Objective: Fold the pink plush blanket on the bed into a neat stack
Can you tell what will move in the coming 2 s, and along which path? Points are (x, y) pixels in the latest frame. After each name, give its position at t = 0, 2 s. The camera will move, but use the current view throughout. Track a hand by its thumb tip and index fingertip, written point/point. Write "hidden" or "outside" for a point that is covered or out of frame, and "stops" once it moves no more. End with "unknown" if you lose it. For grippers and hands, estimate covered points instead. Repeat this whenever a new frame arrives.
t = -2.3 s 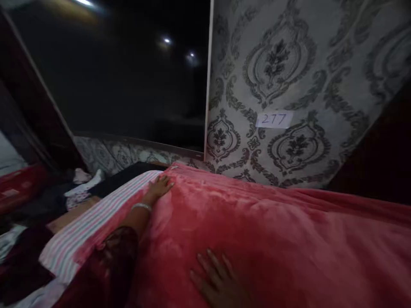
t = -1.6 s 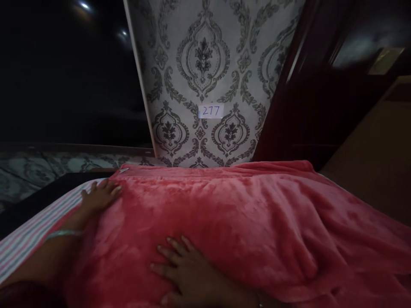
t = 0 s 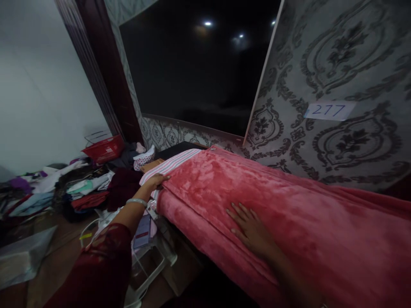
pink plush blanket: (276, 210) (202, 184)
left hand: (175, 175)/(166, 178) (155, 167)/(153, 170)
right hand: (232, 227)/(226, 210) (195, 145)/(197, 147)

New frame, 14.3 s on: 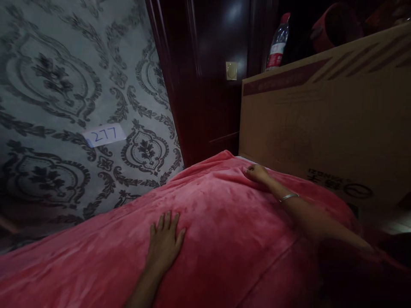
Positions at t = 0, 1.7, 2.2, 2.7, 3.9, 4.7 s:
pink plush blanket: (186, 235) (190, 231) (191, 231) hidden (178, 234) (151, 255)
left hand: (181, 229)/(177, 215) (181, 232)/(178, 217) (181, 232)/(177, 217) (184, 234)/(180, 216) (183, 227)/(176, 209) (256, 292)/(248, 274)
right hand: (243, 172)/(245, 174) (237, 162)/(234, 158) (237, 167)/(238, 168) unknown

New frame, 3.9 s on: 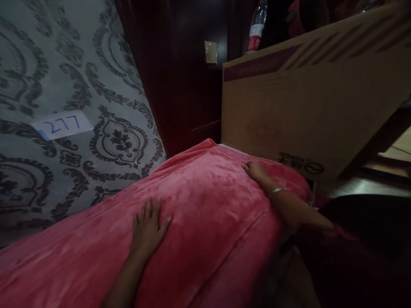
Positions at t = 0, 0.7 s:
pink plush blanket: (164, 222) (136, 256)
left hand: (166, 216)/(158, 200) (230, 260)/(224, 247)
right hand: (243, 165)/(245, 168) (261, 174)/(265, 176)

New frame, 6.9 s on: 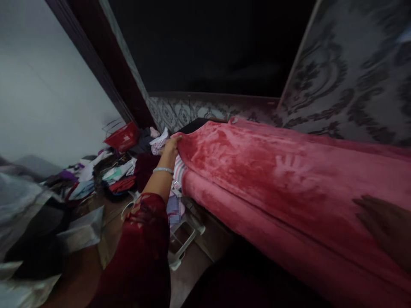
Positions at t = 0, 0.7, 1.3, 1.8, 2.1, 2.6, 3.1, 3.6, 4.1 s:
pink plush blanket: hidden (376, 202) (360, 198) (390, 208) (390, 209) (389, 209) (379, 197) (360, 206) (368, 211)

